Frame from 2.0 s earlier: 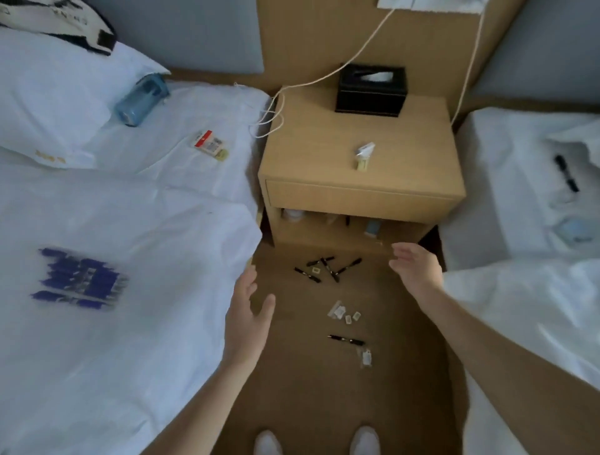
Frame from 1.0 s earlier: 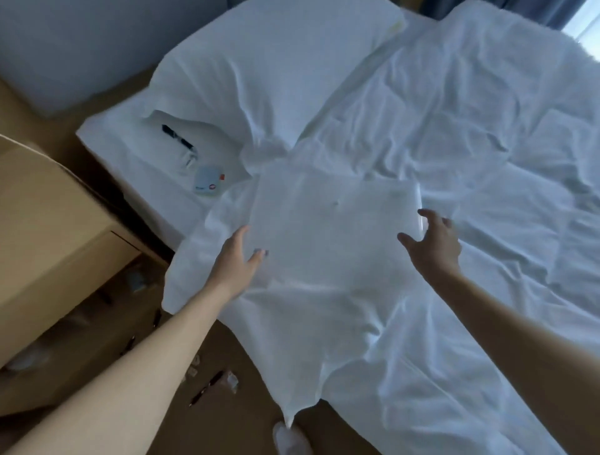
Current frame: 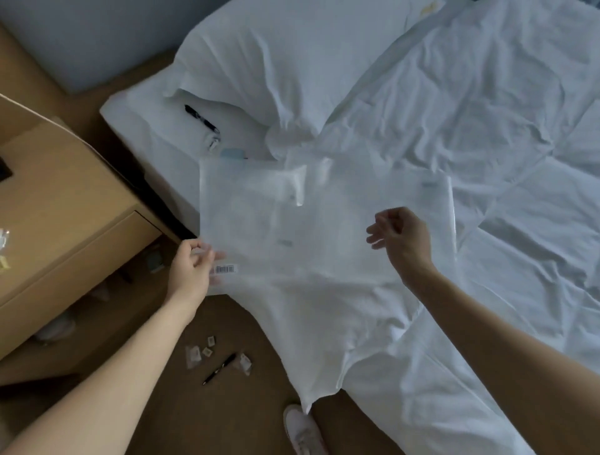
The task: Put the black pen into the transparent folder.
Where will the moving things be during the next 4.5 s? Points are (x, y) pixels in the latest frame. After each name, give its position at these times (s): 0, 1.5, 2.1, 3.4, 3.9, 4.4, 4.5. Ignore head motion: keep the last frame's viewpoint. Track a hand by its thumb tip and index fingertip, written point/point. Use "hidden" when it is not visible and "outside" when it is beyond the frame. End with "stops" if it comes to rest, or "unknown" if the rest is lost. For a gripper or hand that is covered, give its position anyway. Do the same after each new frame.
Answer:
transparent folder: (295, 223) (188, 404) (186, 409) (182, 420) (187, 420) (184, 423) (181, 425)
left hand: (210, 249)/(209, 245) (150, 447)/(142, 446) (191, 416)/(169, 404) (160, 427)/(158, 411) (206, 404)/(201, 387) (185, 409)/(181, 409) (180, 415)/(175, 411)
right hand: (382, 220)/(378, 220) (231, 382)/(222, 360) (182, 391)/(166, 374) (209, 358)/(205, 358) (216, 366)/(212, 365) (212, 367)/(207, 364) (208, 368)/(204, 366)

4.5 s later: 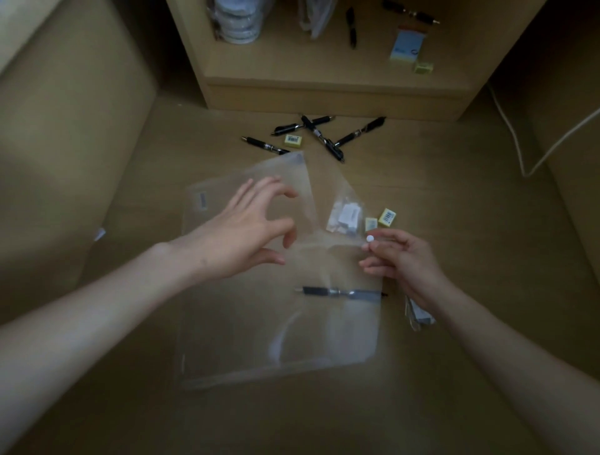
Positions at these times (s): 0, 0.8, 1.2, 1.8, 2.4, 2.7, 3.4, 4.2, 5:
transparent folder: (277, 275) (262, 277) (236, 277) (228, 273) (214, 273) (228, 270) (224, 265) (219, 219) (231, 213)
black pen: (342, 293) (342, 293) (338, 292) (313, 243) (300, 223) (300, 258) (239, 298) (247, 232) (259, 228)
black pen: (322, 138) (322, 138) (322, 138) (322, 138) (322, 138) (322, 138) (322, 138) (322, 138) (301, 128)
left hand: (283, 259)/(282, 244) (266, 237)/(263, 237) (247, 253)/(254, 245) (248, 237)/(252, 230) (230, 247)/(232, 238) (237, 243)/(243, 230) (237, 233)/(238, 223) (228, 162)/(229, 155) (232, 170)/(228, 175)
right hand: (369, 246)/(368, 235) (363, 265)/(363, 260) (352, 299)/(349, 281) (346, 260)/(339, 249) (332, 253)/(326, 238) (327, 261)/(310, 254) (305, 247)/(293, 237) (357, 148)/(353, 136) (309, 138)/(306, 131)

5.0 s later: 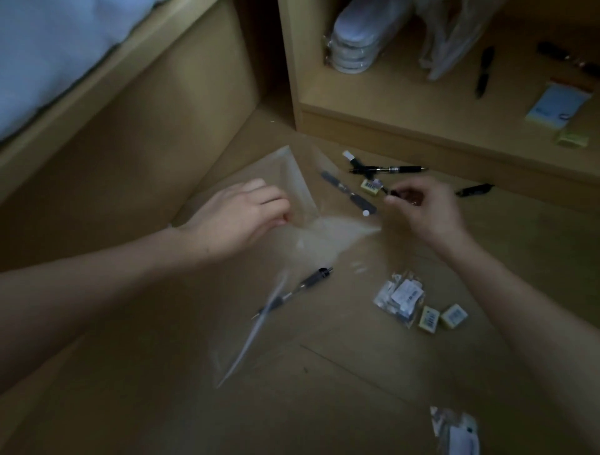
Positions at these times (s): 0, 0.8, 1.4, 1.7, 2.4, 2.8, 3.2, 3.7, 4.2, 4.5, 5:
transparent folder: (272, 263) (265, 275) (260, 276) (269, 276) (287, 276) (285, 273) (286, 276) (287, 276) (281, 278) (282, 278) (281, 272)
black pen: (292, 293) (279, 311) (278, 308) (284, 307) (298, 311) (300, 306) (305, 304) (304, 303) (297, 308) stops
black pen: (380, 184) (296, 319) (291, 311) (296, 313) (310, 315) (312, 312) (315, 311) (315, 310) (307, 313) stops
black pen: (348, 192) (348, 192) (346, 190) (374, 187) (301, 280) (301, 285) (304, 282) (304, 282) (296, 285) stops
black pen: (464, 192) (464, 192) (464, 192) (464, 192) (464, 192) (464, 192) (448, 198) (359, 222) (299, 272) (307, 270) (303, 276)
left hand: (286, 221)/(283, 220) (280, 236)/(282, 230) (287, 240)/(288, 239) (294, 241)/(293, 240) (310, 244)/(310, 240) (312, 245)/(314, 242) (314, 245)/(314, 245) (312, 243)/(312, 241) (305, 244)/(304, 241) stops
right hand: (386, 196)/(385, 186) (326, 301)/(310, 293) (360, 204)/(363, 202) (387, 205)/(392, 198) (316, 273)/(312, 265) (387, 208)/(380, 202) (453, 200)/(445, 192) (362, 220)/(352, 214) (297, 271)/(292, 263) (309, 268)/(303, 258) (324, 258)/(315, 247)

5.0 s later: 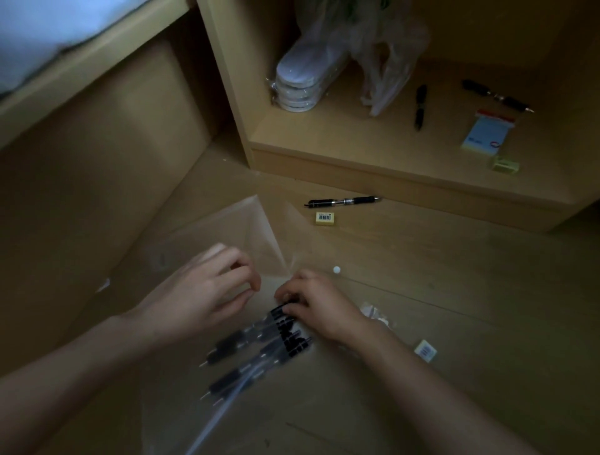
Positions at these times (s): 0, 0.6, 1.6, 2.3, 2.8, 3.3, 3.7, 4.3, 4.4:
transparent folder: (228, 330) (228, 322) (243, 315) (235, 318) (236, 317) (233, 318) (234, 320) (247, 319) (246, 319)
black pen: (249, 369) (250, 355) (262, 349) (254, 352) (255, 352) (253, 353) (253, 355) (265, 355) (262, 358)
black pen: (262, 373) (262, 360) (273, 357) (266, 358) (267, 358) (265, 361) (266, 362) (278, 362) (275, 364)
black pen: (246, 346) (248, 332) (262, 327) (253, 327) (255, 329) (252, 330) (254, 331) (266, 332) (264, 330)
black pen: (258, 327) (252, 313) (274, 311) (264, 311) (266, 312) (263, 314) (265, 317) (280, 318) (278, 318)
black pen: (342, 202) (341, 202) (377, 256) (377, 262) (394, 269) (389, 267) (404, 266) (311, 302) (285, 332)
left hand: (253, 292)/(255, 290) (253, 284)/(256, 282) (271, 281)/(273, 280) (262, 281)/(260, 284) (266, 278)/(263, 281) (257, 284)/(260, 284) (262, 283)/(260, 281) (277, 282)/(273, 282) (272, 283)/(272, 281)
right hand: (282, 302)/(272, 291) (358, 211)/(352, 192) (379, 249)/(371, 235) (389, 265)/(384, 254) (420, 269)/(410, 260) (417, 268)/(404, 251) (432, 269)/(425, 252) (327, 298)/(314, 288) (304, 319)/(293, 307)

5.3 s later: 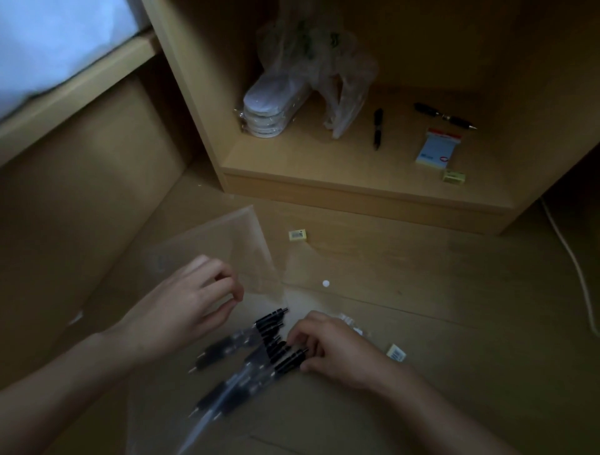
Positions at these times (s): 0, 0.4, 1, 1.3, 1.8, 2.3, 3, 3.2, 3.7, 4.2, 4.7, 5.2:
transparent folder: (216, 338) (228, 325) (253, 286) (259, 277) (259, 282) (250, 287) (255, 298) (254, 297) (252, 301) (249, 302) (252, 304) (226, 296)
black pen: (236, 380) (246, 363) (272, 315) (275, 312) (276, 314) (276, 322) (279, 338) (277, 337) (271, 340) (269, 342) (269, 341) hidden
black pen: (248, 385) (257, 368) (281, 318) (285, 314) (286, 316) (287, 324) (289, 342) (288, 339) (283, 344) (279, 347) (279, 345) hidden
black pen: (236, 348) (248, 331) (267, 293) (269, 290) (269, 290) (271, 298) (274, 309) (273, 308) (268, 313) (266, 314) (267, 313) (247, 304)
black pen: (246, 331) (258, 321) (273, 282) (275, 280) (277, 280) (278, 287) (282, 298) (280, 298) (276, 302) (275, 302) (276, 303) (253, 293)
black pen: (262, 382) (268, 368) (289, 319) (292, 315) (293, 317) (295, 326) (298, 342) (296, 341) (290, 345) hidden hidden hidden
black pen: (378, 129) (378, 129) (378, 129) (376, 130) (371, 145) (389, 231) (359, 283) (358, 287) (358, 310) (283, 357) (279, 361) (248, 356)
left hand: (237, 303)/(239, 301) (249, 287)/(252, 283) (261, 245)/(262, 239) (274, 243)/(273, 239) (276, 243)/(275, 238) (273, 261)/(272, 259) (279, 272)/(276, 271) (278, 271)/(276, 270) (274, 273)/(273, 271) (269, 272)/(269, 270) (267, 269)/(265, 266) (234, 235)/(228, 233)
right hand: (298, 362)/(284, 338) (327, 299)/(322, 294) (372, 176)/(368, 168) (361, 154)/(373, 137) (377, 164)/(374, 166) (383, 257)/(375, 252) (391, 281)/(367, 252) (389, 269)/(374, 256) (381, 301)/(375, 294) (315, 334)/(309, 329) (323, 325)/(317, 320) (333, 247)/(330, 246)

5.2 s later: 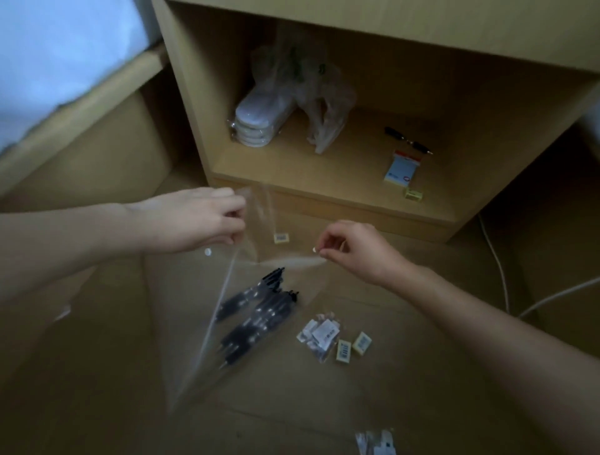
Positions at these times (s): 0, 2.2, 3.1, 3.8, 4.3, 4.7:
transparent folder: (230, 291) (274, 238) (266, 243) (249, 265) stops
black pen: (249, 297) (287, 239) (282, 250) (267, 269) stops
black pen: (255, 288) (290, 233) (287, 242) (270, 261) stops
black pen: (258, 336) (301, 268) (294, 283) hidden hidden hidden
black pen: (409, 141) (384, 138) (308, 255) (283, 299) (276, 314) (272, 311)
left hand: (241, 239)/(233, 237) (286, 209)/(282, 216) (279, 215)/(272, 220) (252, 227)/(249, 235) (258, 228)/(254, 237) (260, 234)/(258, 239)
right hand: (319, 251)/(316, 250) (387, 138)/(379, 128) (307, 257)/(308, 244) (293, 296)/(280, 297) (299, 298)/(292, 295) (300, 288)/(292, 291)

